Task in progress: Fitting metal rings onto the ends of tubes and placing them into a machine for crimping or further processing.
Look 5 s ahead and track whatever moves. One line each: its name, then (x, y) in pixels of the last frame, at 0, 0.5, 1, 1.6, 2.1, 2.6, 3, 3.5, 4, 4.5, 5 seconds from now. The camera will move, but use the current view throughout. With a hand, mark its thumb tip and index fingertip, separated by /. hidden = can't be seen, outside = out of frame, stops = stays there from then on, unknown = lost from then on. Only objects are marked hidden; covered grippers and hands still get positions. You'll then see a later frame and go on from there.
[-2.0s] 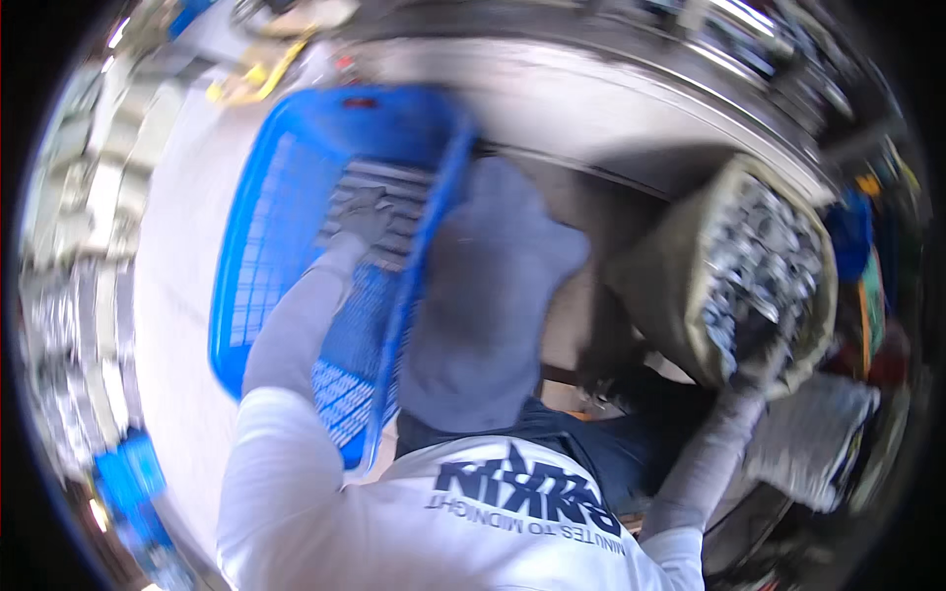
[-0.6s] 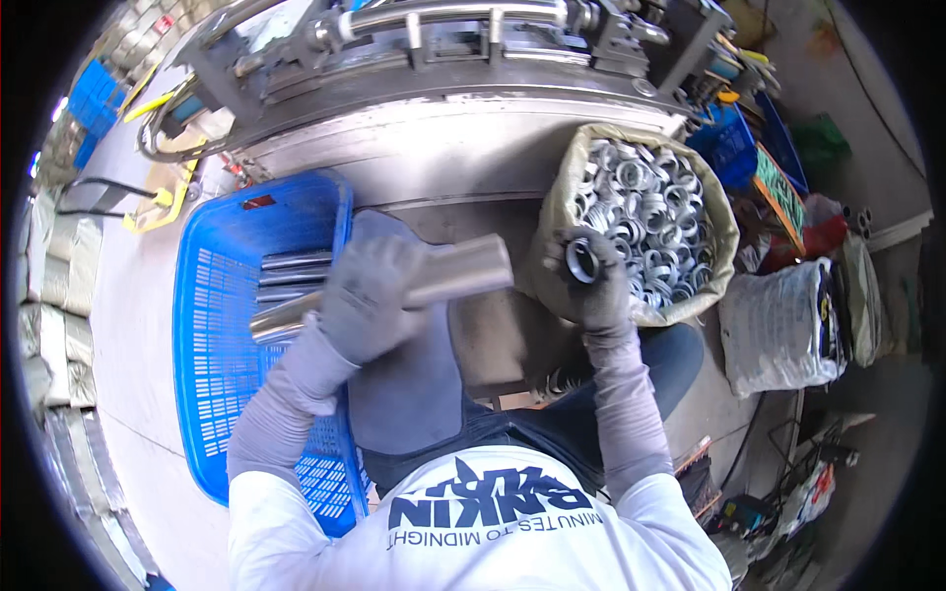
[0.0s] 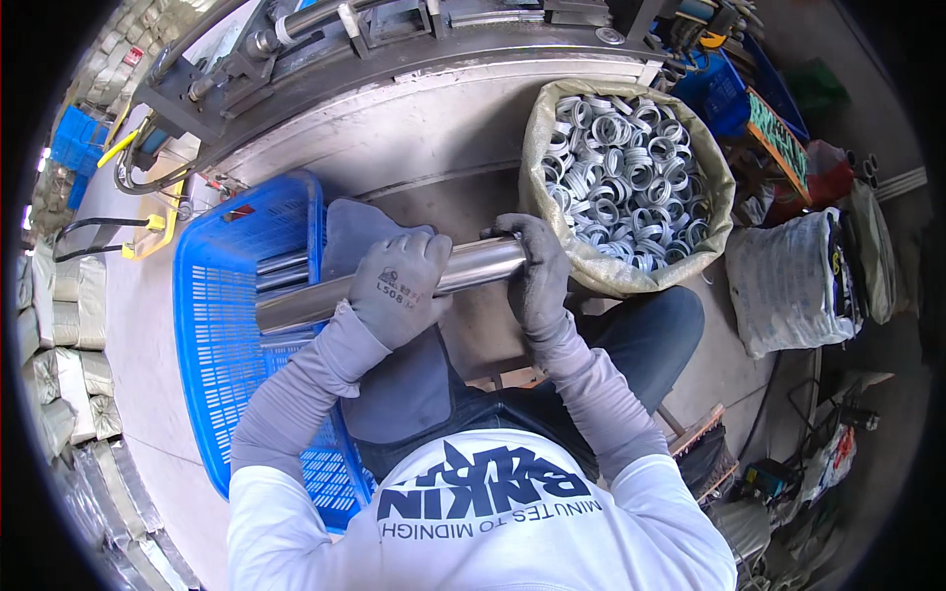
shiny steel tube: (392, 285) (393, 282) (433, 192) (414, 215) (413, 261) (413, 264) (416, 263) (420, 264) (410, 268) (394, 262) (376, 20)
silver metal ring: (523, 254) (523, 248) (585, 226) (407, 273) (281, 314) (281, 316) (281, 312) (284, 314) (278, 314) (266, 328) (237, 84)
silver metal ring: hidden hidden hidden (568, 216) (599, 203) (579, 206) (562, 214) (551, 225) (533, 232) (523, 218) outside
left hand: (442, 293)/(440, 249) (456, 303)/(463, 246) (393, 217)/(429, 213) (419, 247)/(413, 186) (423, 281)/(420, 230) (424, 282)/(423, 232) (428, 282)/(428, 232) (435, 283)/(432, 232) (430, 285)/(427, 232) (402, 290)/(406, 234) (382, 37)/outside
right hand: (519, 238)/(505, 228) (516, 238)/(509, 214) (551, 216)/(569, 195) (559, 226)/(561, 213) (630, 204)/(601, 176) (605, 203)/(571, 172) (562, 217)/(563, 182) (565, 207)/(536, 186) (540, 215)/(521, 201) (578, 226)/(590, 215) (590, 243)/(595, 218)

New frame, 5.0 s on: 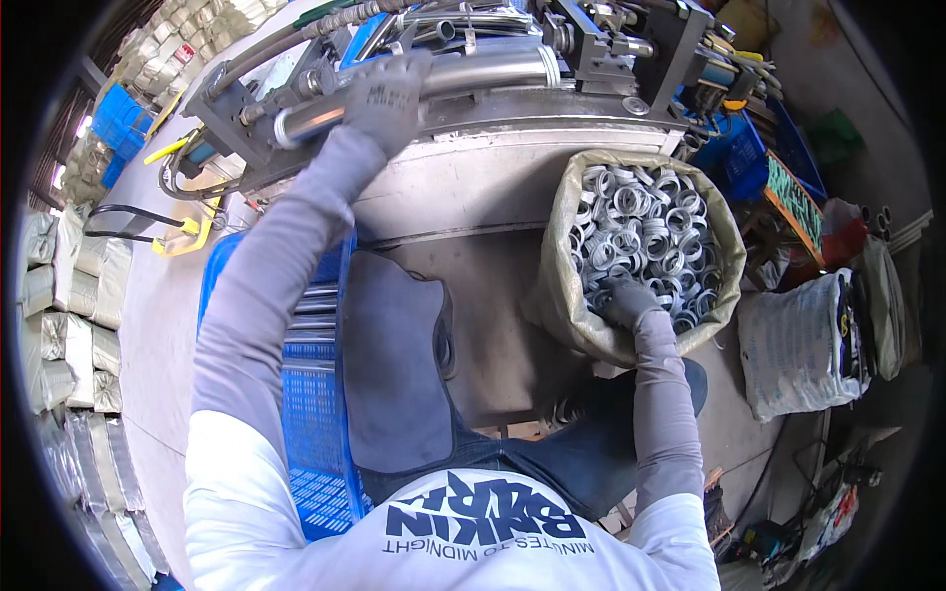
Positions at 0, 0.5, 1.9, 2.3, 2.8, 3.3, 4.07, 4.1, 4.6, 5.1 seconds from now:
shiny steel tube: (414, 81) (418, 47) hidden (410, 51) stops
shiny steel tube: hidden hidden (355, 387) (303, 290) (404, 335) (411, 326) (442, 316) (437, 321) stops
silver metal ring: (284, 129) (317, 80) hidden (331, 82) stops
silver metal ring: (548, 66) (527, 39) hidden hidden hidden hidden hidden hidden hidden hidden
silver metal ring: hidden (613, 254) (541, 269) (542, 308) (527, 332) (442, 340) (310, 346) (305, 348) stops
left hand: (419, 100)/(429, 58) (423, 61)/(434, 27) (356, 363)/(356, 355) (324, 304)/(305, 265) (484, 351)/(480, 317) (496, 364)/(509, 317) (460, 323)/(453, 285) (463, 330)/(455, 297) (468, 333)/(462, 297) (468, 339)/(464, 304)
right hand: (601, 307)/(607, 282) (612, 252)/(612, 228) (599, 253)/(560, 251) (575, 270)/(527, 280) (529, 319)/(513, 301) (531, 301)/(518, 295) (587, 246)/(603, 236) (585, 247)/(600, 237) (561, 303)/(545, 282) (531, 313)/(544, 280)

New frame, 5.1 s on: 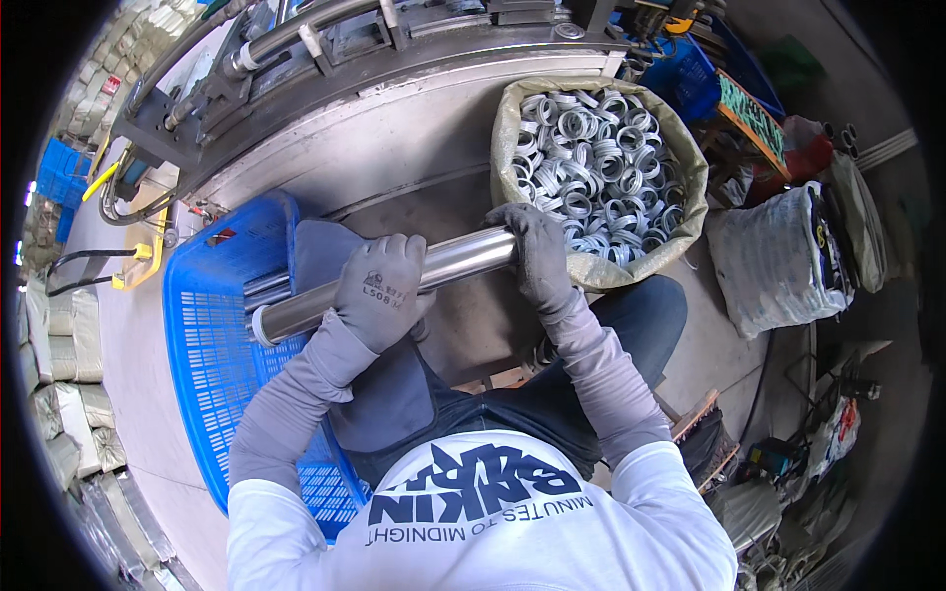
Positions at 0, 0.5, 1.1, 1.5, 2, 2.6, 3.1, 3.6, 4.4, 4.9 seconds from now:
shiny steel tube: (390, 281) (386, 278) (389, 275) (379, 221) outside (333, 13) stops
shiny steel tube: hidden hidden hidden hidden hidden hidden (288, 332) (318, 374) (354, 309) (351, 296)
silver metal ring: (263, 327) (265, 336) (260, 335) (244, 300) (225, 60) (248, 57) stops
silver metal ring: (516, 244) (510, 226) (510, 225) (503, 171) outside outside stops
silver metal ring: hidden hidden hidden hidden (569, 196) (575, 194) (616, 187) (508, 210) (477, 282) (433, 276)
left hand: (427, 291)/(416, 254) (395, 302)/(385, 253) (388, 302)/(377, 252) (368, 261)/(365, 200) (345, 7)/outside (298, 206)/(297, 184) (323, 329)/(320, 318) (311, 344)/(311, 334) (443, 310)/(440, 260) (444, 346)/(439, 307)
right hand: (489, 252)/(497, 215) (573, 179)/(590, 169) (561, 201)/(593, 147) (566, 199)/(592, 160) (561, 208)/(570, 181) (576, 197)/(573, 177) (603, 197)/(607, 163) (500, 197)/(496, 184) (480, 256)/(456, 246) (480, 250)/(469, 244)

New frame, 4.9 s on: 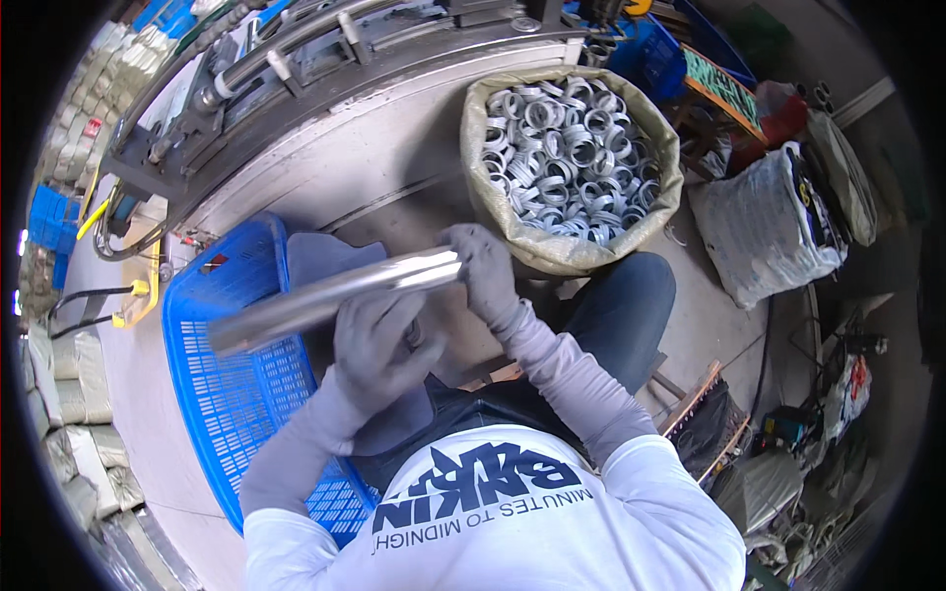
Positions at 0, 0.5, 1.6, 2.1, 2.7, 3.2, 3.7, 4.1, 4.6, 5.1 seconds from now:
shiny steel tube: (337, 300) (186, 223) (361, 290) (368, 295) (361, 302) (354, 300) (319, 235) (305, 18) (305, 30) (305, 30)
silver metal ring: (402, 269) (347, 264) (257, 354) (258, 353) (251, 356) (247, 359) (214, 303) (199, 91) (224, 85) (224, 85)
silver metal ring: hidden hidden (501, 236) (490, 241) (469, 244) (475, 245) (456, 177) outside outside outside
left hand: (431, 340)/(421, 300) (197, 212)/(181, 163) (385, 298)/(373, 247) (396, 301)/(387, 253) (399, 305)/(391, 252) (382, 320)/(370, 268) (346, 262)/(336, 207) (327, 27)/outside (346, 99)/(345, 68) (301, 339)/(294, 323)
right hand: (459, 245)/(448, 240) (546, 174)/(557, 155) (504, 253)/(493, 179) (488, 220)/(458, 217) (463, 216)/(455, 215) (592, 200)/(597, 191) (590, 203)/(599, 178) (526, 189)/(524, 171) (548, 179)/(547, 164) (544, 205)/(540, 176)

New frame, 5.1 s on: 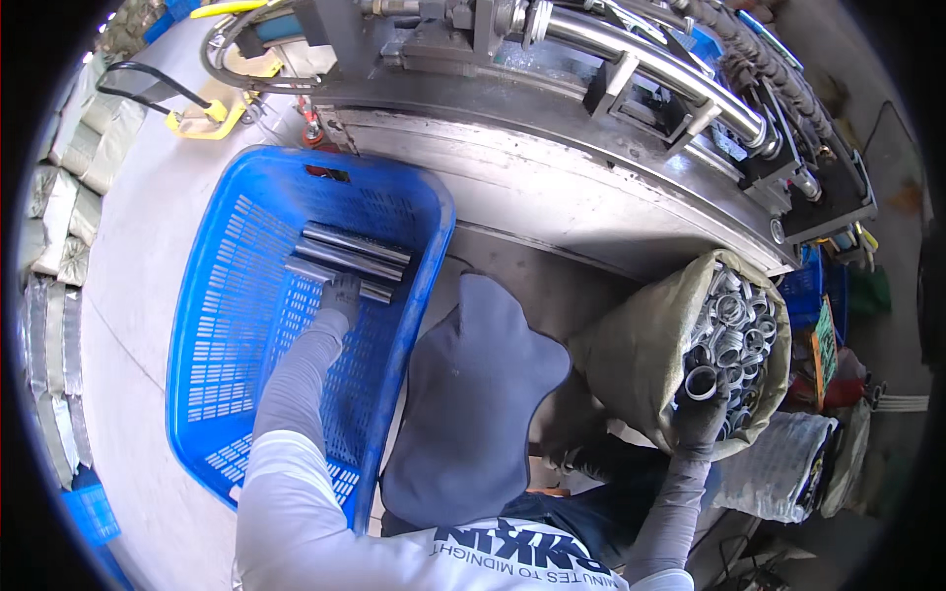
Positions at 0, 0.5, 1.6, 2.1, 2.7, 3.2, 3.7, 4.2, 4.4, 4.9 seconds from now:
shiny steel tube: (338, 281) (335, 287) (553, 446) (542, 425) (555, 429) (637, 374) (585, 409) (582, 414) (583, 416) (594, 426)
silver metal ring: (701, 383) (695, 375) (671, 412) (644, 434) (632, 424) (596, 387) (401, 385) stops
left hand: (352, 300)/(353, 279) (378, 310)/(378, 305) (578, 444)/(616, 403) (585, 434)/(607, 401) (593, 449)/(630, 417) (654, 384)/(683, 292) (573, 410)/(599, 369) (574, 416)/(600, 379) (573, 419)/(599, 382) (568, 421)/(603, 381)
right hand: (683, 383)/(698, 360) (697, 383)/(714, 354) (675, 408)/(666, 391) (651, 423)/(641, 400) (632, 410)/(642, 393) (693, 360)/(714, 340) (679, 394)/(687, 377) (697, 422)/(679, 391) (705, 425)/(683, 396) (696, 406)/(669, 393)

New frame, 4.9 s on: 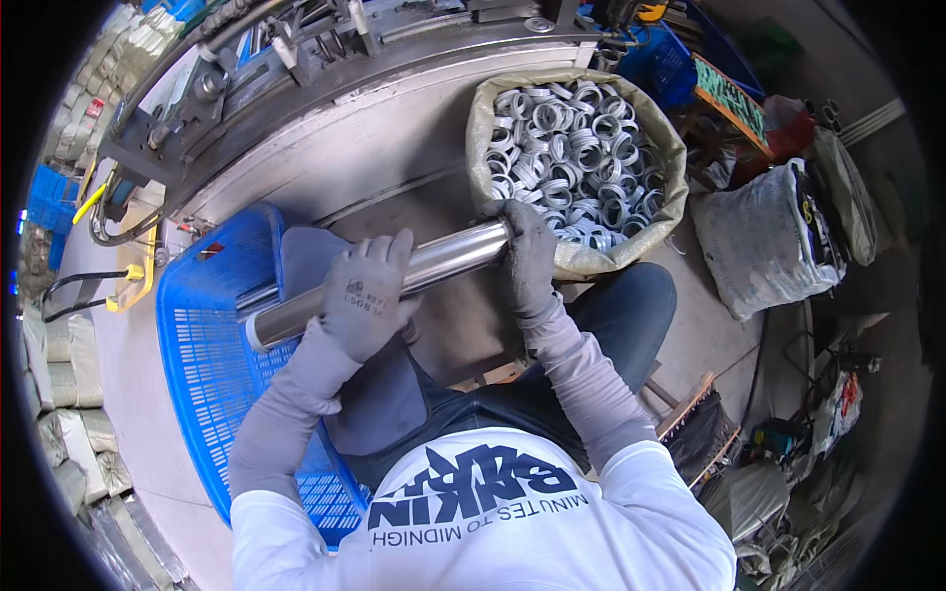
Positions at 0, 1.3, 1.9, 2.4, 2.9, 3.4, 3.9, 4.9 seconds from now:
shiny steel tube: (381, 281) (320, 6) (300, 24) stops
shiny steel tube: hidden hidden (228, 310) (264, 309) (341, 388) (248, 302) (348, 328) (365, 282)
silver metal ring: (256, 331) (221, 68) stops
silver metal ring: (507, 233) outside outside outside hidden hidden hidden hidden
silver metal ring: hidden hidden (552, 185) (578, 183) (469, 190) (458, 236) (472, 275) (513, 247)
left hand: (410, 299)/(403, 245) (326, 22)/outside (269, 274)/(268, 265) (296, 306)/(292, 298) (326, 355)/(320, 355) (286, 317)/(261, 287) (443, 311)/(423, 271) (398, 342)/(395, 311)
right hand: (520, 209)/(492, 217) (554, 190)/(561, 155) (558, 187)/(550, 169) (573, 199)/(566, 170) (477, 169)/(459, 169) (461, 214)/(443, 203) (474, 255)/(453, 248) (502, 229)/(489, 226)

